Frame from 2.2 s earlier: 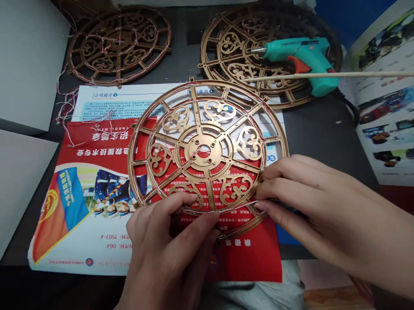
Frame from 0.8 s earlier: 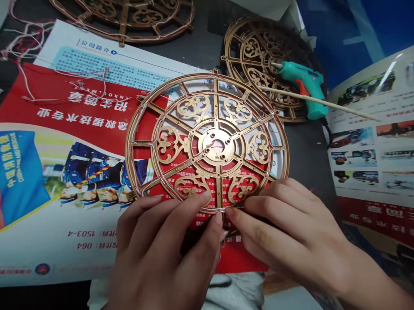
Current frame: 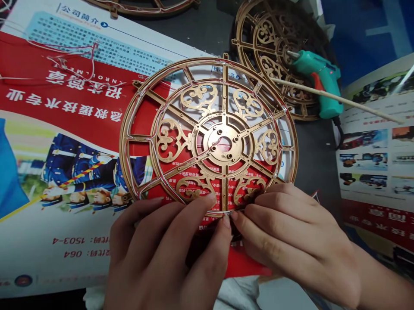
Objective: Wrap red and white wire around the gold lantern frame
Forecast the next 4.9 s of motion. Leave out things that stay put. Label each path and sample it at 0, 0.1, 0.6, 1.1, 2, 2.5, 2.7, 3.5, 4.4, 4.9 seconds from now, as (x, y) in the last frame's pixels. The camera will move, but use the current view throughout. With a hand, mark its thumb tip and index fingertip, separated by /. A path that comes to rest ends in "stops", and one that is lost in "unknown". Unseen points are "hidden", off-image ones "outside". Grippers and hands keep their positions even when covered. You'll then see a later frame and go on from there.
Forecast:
round gold lantern frame: (221, 145) (221, 145) (222, 145) (226, 161) (230, 227) (221, 210) (219, 206) (219, 204) (221, 207) (227, 198)
red and white wire: (230, 213) (230, 213) (243, 213) (349, 228) outside (280, 298) (278, 294) (275, 291) (280, 290) (276, 281)
left hand: (204, 239)/(226, 224) (210, 238)/(228, 224) (212, 242)/(230, 230) unknown
right hand: (253, 238)/(230, 225) (254, 240)/(230, 226) (255, 241)/(255, 228) (251, 254)/(254, 247) outside outside outside outside outside (258, 305)/(256, 293)

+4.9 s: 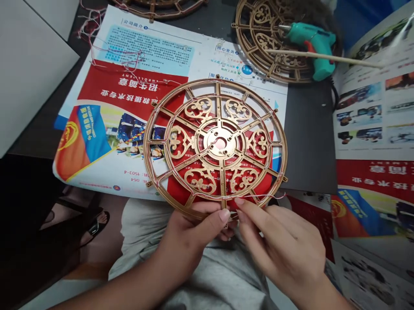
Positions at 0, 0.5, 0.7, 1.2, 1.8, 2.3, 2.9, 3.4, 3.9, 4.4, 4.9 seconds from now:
round gold lantern frame: (219, 146) (213, 145) (213, 145) (212, 144) (219, 146) (222, 145) (221, 144) (222, 144) (222, 144) (224, 142) (232, 136)
red and white wire: (254, 197) (250, 197) (249, 196) (254, 198) (271, 203) (275, 203) (275, 203) (284, 209) (285, 211) (287, 210) (303, 204)
left hand: (233, 213)/(239, 218) (230, 212)/(238, 223) (230, 210)/(242, 213) (227, 209)/(230, 210) (228, 219)/(232, 215) (230, 214)/(232, 213) (227, 212)/(229, 211) (227, 212)/(229, 210) (226, 210)/(228, 208) (232, 211)/(231, 209) (229, 230)/(224, 214)
right hand: (243, 217)/(238, 203) (236, 216)/(232, 203) (235, 213)/(231, 201) (265, 211)/(258, 227) (278, 196)/(277, 220) (285, 203)/(274, 204) (286, 196)/(276, 211) (285, 208)/(285, 201) (284, 212)/(290, 202) (286, 211)/(297, 200) (286, 207)/(303, 195)

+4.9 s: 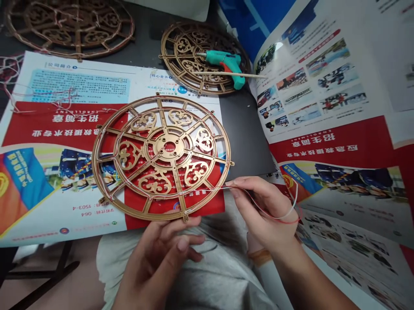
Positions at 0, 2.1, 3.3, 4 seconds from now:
red and white wire: (241, 189) (225, 225) (249, 195) (242, 176)
left hand: (189, 232)/(189, 219) (222, 211)/(238, 215) (221, 251)/(236, 232) (181, 207)/(191, 194)
right hand: (235, 196)/(235, 183) (285, 222)/(274, 211) (250, 198)/(253, 206) (246, 177)/(248, 179)

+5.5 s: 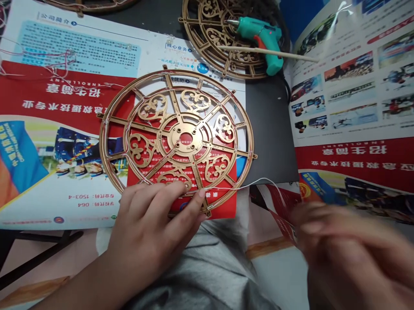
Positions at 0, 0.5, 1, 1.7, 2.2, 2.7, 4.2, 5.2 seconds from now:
round gold lantern frame: (183, 139) (182, 138) (184, 138) (186, 138) (187, 141) (189, 140) (193, 141) (194, 140)
red and white wire: (259, 181) (237, 188) (240, 188) (255, 200) (259, 195) (266, 189) (274, 196) (275, 188)
left hand: (193, 210)/(203, 196) (187, 211)/(204, 194) (186, 208)/(203, 192) (191, 213)/(202, 195) (229, 202)/(234, 195) (238, 190)/(239, 192) (244, 192)/(246, 195) (247, 186)/(246, 191)

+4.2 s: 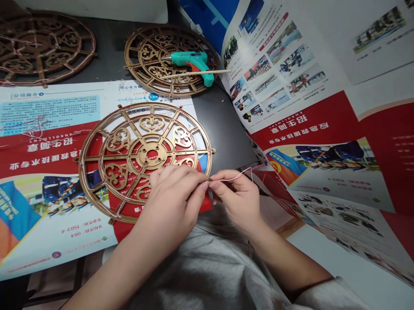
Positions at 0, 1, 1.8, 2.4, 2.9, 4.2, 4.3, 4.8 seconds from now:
red and white wire: (228, 180) (227, 174) (232, 174) (234, 173) (235, 171) (241, 151) (237, 145) (220, 134)
left hand: (204, 185)/(209, 186) (204, 179)/(207, 183) (213, 182)/(214, 186) (213, 182)/(214, 187) (214, 181)/(214, 186) (191, 200)/(197, 186) (178, 205)/(184, 190) (179, 199)/(190, 186)
right hand: (210, 182)/(211, 180) (217, 177)/(217, 178) (223, 177)/(226, 183) (226, 176)/(230, 182) (243, 166)/(245, 170) (249, 144)/(242, 143) (244, 138)/(238, 137) (223, 121)/(220, 123)

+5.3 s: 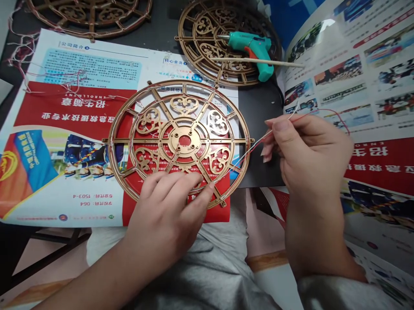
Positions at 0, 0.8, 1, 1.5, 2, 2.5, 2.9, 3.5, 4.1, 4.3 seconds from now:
red and white wire: (266, 136) (257, 132) (262, 133) (274, 137) (278, 129) (273, 121) (267, 121) (249, 148) (247, 145) (246, 143)
left hand: (199, 201)/(213, 190) (200, 202)/(212, 191) (201, 201)/(214, 188) (201, 190)/(213, 187) unknown
right hand: (273, 119)/(269, 123) (266, 118)/(261, 120) (270, 119)/(267, 120) (283, 128)/(281, 125) (281, 118)/(280, 115) (277, 108)/(271, 106) (270, 108)/(264, 107) (256, 183)/(258, 184) (224, 194)/(219, 184) (223, 195)/(218, 184)

